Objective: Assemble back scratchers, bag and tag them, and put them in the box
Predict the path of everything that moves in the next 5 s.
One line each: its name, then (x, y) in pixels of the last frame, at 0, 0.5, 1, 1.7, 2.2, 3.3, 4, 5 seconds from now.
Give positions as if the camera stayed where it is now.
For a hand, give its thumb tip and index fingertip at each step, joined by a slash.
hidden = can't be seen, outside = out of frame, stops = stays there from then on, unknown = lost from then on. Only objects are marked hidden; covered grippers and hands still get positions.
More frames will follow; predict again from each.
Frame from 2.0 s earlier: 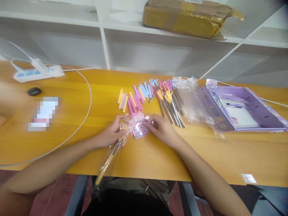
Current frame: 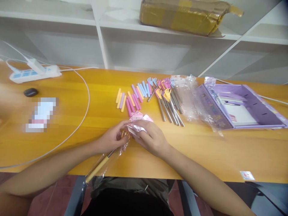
purple paper tag: (136, 128) (138, 130) (138, 128) (140, 122) (142, 118) (141, 121) (138, 123) (136, 125)
left hand: (131, 136)/(133, 123) (130, 140)/(134, 122) (131, 138)/(134, 121) (130, 136)/(133, 119) (131, 138)/(138, 123) (130, 138)/(133, 118) (130, 139)/(132, 117) (130, 140)/(133, 115)
right hand: (135, 135)/(132, 133) (142, 135)/(141, 136) (143, 125)/(138, 125) (140, 125)/(140, 126) (144, 121)/(146, 122) (142, 126)/(147, 125) (140, 126)/(144, 120) (142, 128)/(139, 121)

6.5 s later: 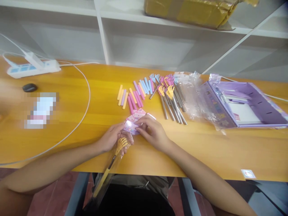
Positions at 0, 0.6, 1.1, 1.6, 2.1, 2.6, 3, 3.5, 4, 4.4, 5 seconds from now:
yellow back scratcher in clear bag: (111, 163) (112, 166) (115, 164) (118, 161) stops
purple paper tag: (130, 127) (132, 129) (134, 125) (138, 124) (137, 127) stops
left hand: (128, 122)/(131, 137) (131, 123)/(133, 131) (133, 127)/(135, 130) (138, 147)/(142, 126) (138, 147)/(142, 129) (138, 145)/(140, 135) (137, 145)/(141, 132) (137, 146)/(139, 132) (137, 146)/(138, 135) (137, 146)/(138, 135) (136, 147)/(138, 139)
right hand: (138, 128)/(135, 125) (136, 127)/(136, 125) (138, 125)/(138, 122) (144, 120)/(142, 118) (144, 123)/(144, 121) (144, 123)/(143, 123) (143, 125)/(142, 123) (144, 124)/(143, 124) (144, 123)/(143, 123) (143, 123)/(143, 124) (142, 126)/(141, 128)

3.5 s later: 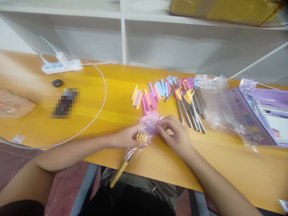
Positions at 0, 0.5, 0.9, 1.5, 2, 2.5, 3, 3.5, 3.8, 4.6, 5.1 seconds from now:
left hand: (150, 147)/(152, 133) (150, 147)/(151, 136) (150, 147)/(151, 136) (149, 148)/(151, 140) (149, 149)/(154, 135) (149, 148)/(154, 134) (149, 149)/(152, 137) (150, 148)/(155, 133) (150, 148)/(155, 132) (148, 147)/(156, 128) (148, 150)/(156, 121)
right hand: (158, 125)/(157, 125) (158, 125)/(157, 125) (158, 125)/(157, 126) (156, 127)/(155, 129) (157, 126)/(159, 126) (160, 124)/(157, 124) (163, 123)/(161, 125) (164, 125)/(161, 129) (165, 126)/(161, 129) (163, 127)/(159, 127) (165, 126)/(162, 124)

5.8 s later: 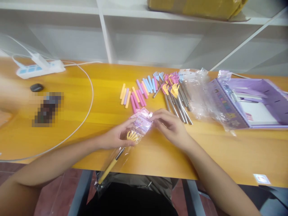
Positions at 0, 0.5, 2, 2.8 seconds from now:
yellow back scratcher in clear bag: (118, 156) (118, 157) (119, 160) (124, 132)
purple paper tag: (143, 125) (141, 127) (142, 130) (112, 99)
left hand: (136, 147)/(143, 119) (136, 146)/(144, 122) (138, 149)/(144, 137) (121, 111)/(117, 104)
right hand: (155, 120)/(148, 122) (156, 121)/(145, 122) (137, 130)/(141, 129) (133, 147)/(130, 137)

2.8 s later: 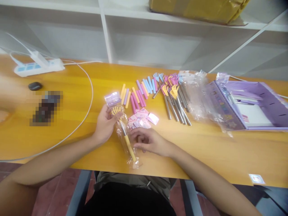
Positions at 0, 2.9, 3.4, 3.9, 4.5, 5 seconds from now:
yellow back scratcher in clear bag: (124, 132) (243, 108) stops
smartphone: (46, 109) (51, 104) (45, 107) stops
left hand: (122, 111)/(118, 104) (61, 104)/(32, 97) unknown
right hand: (133, 147)/(130, 137) (199, 115)/(193, 113) (203, 115)/(196, 113) (216, 102)/(206, 102) (179, 104)/(173, 105) (178, 105)/(179, 103)

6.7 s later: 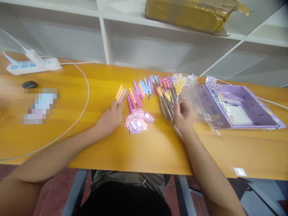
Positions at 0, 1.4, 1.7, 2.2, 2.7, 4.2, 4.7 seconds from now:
metal back scratcher with yellow claw: (177, 101) (166, 112) (166, 115) (159, 107) (158, 116) (148, 120) (146, 121)
yellow handle grip: (118, 108) (132, 122) (131, 119) (129, 114) (130, 119) (128, 123) (127, 123)
left hand: (115, 114)/(122, 106) (132, 123)/(137, 119) (129, 122)/(139, 116) (130, 116)/(136, 111) (130, 120)/(136, 118) (130, 123)/(134, 122) (130, 123)/(134, 122)
right hand: (174, 102)/(173, 108) (168, 109)/(162, 114) (166, 112)/(160, 114) (173, 103)/(165, 104) (170, 104)/(169, 107) (156, 113)/(155, 109) (152, 115)/(151, 110)

